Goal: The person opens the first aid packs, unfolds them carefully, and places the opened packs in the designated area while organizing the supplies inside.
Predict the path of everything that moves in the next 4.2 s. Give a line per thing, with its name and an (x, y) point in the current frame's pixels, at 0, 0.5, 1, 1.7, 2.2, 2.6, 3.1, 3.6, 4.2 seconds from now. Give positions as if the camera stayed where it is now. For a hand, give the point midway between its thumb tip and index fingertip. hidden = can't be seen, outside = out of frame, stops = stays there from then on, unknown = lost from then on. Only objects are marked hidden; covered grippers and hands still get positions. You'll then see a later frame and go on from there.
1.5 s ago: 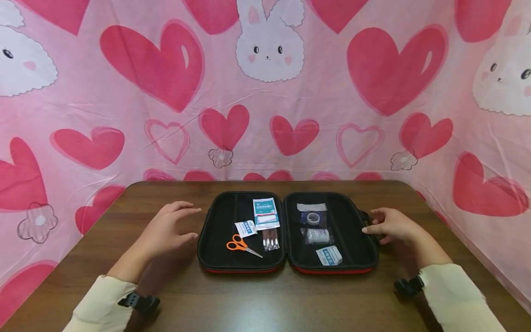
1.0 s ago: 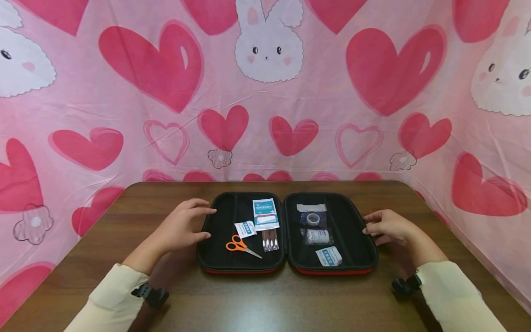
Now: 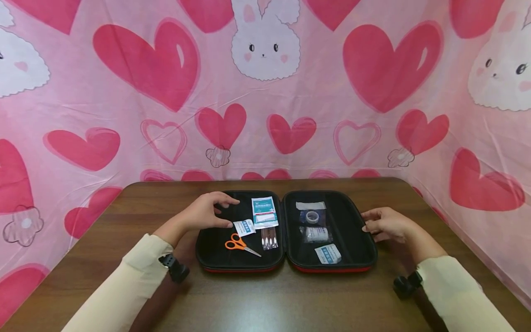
small white and blue wipe packet: (245, 228) (245, 228) (246, 229) (246, 230) (240, 224) (231, 213) (221, 207) (227, 207) (229, 207)
left hand: (234, 216) (238, 224) (239, 228) (240, 230) (235, 221) (227, 210) (215, 201) (221, 201) (224, 202)

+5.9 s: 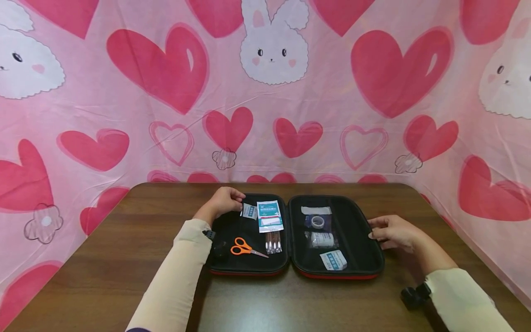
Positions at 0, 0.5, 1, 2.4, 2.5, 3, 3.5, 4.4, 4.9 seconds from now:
orange-handled scissors: (248, 249) (248, 249) (248, 249) (248, 249) (248, 249) (248, 250) (244, 247) (232, 230) (223, 219)
left hand: (242, 205) (237, 205) (237, 205) (238, 244) (238, 245) (237, 249) (232, 246) (223, 226) (213, 212)

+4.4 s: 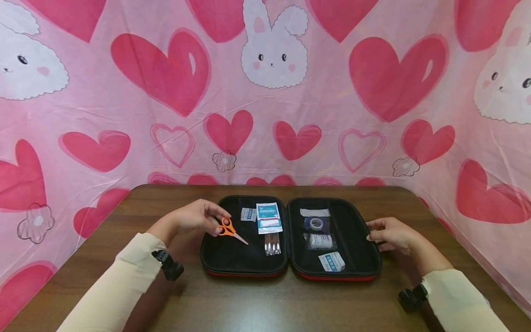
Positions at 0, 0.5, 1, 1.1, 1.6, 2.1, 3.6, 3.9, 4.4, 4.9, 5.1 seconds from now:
orange-handled scissors: (231, 231) (222, 220) (221, 217) (219, 216) (225, 217) (236, 219) (255, 227) stops
left hand: (223, 227) (213, 213) (211, 212) (210, 211) (215, 212) (226, 217) (241, 226) (238, 216) (245, 211) (257, 215) (259, 215)

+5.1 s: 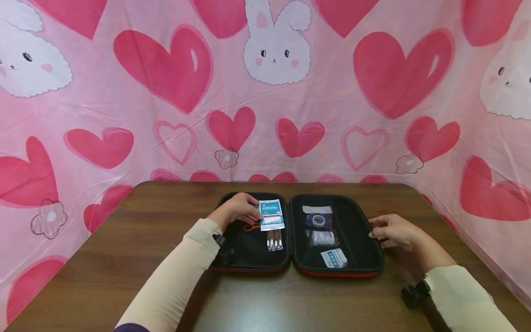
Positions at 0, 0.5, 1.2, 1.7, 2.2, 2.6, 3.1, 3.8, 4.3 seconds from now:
large teal and white sachet: (271, 214) (267, 211) (257, 207) (251, 201) (240, 197) (236, 198) (220, 215) (214, 233) (224, 237)
left hand: (261, 212) (261, 206) (251, 202) (245, 196) (233, 192) (222, 194) (210, 207) (205, 223) (216, 227)

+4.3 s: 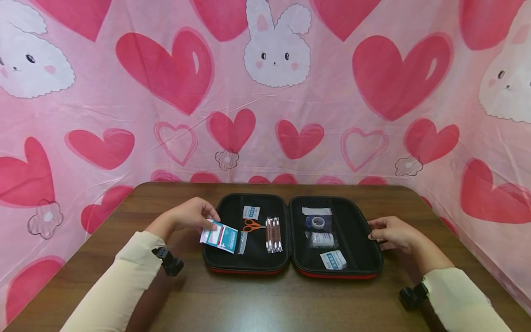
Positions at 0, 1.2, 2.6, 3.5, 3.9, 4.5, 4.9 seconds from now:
large teal and white sachet: (224, 238) (242, 241) (260, 245) stops
clear pack of brown cotton swabs: (274, 235) (274, 235) (274, 235) (273, 233) (276, 239) (269, 246) (269, 248)
left hand: (215, 228) (227, 232) (239, 227) (270, 223) (275, 227) (266, 230) (267, 238)

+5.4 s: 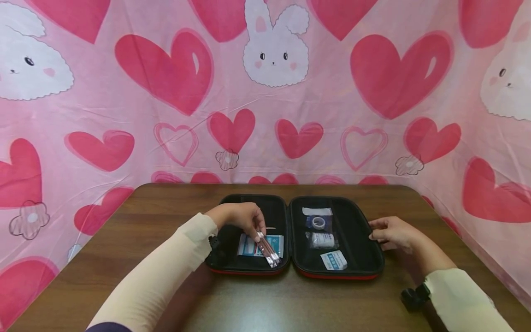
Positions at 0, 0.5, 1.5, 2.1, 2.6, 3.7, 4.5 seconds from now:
clear pack of brown cotton swabs: (267, 249) (260, 244) (235, 232) (221, 232) (214, 239) (227, 254) (246, 261)
left hand: (259, 241) (252, 237) (224, 221) (206, 224) (200, 233) (212, 250) (227, 259)

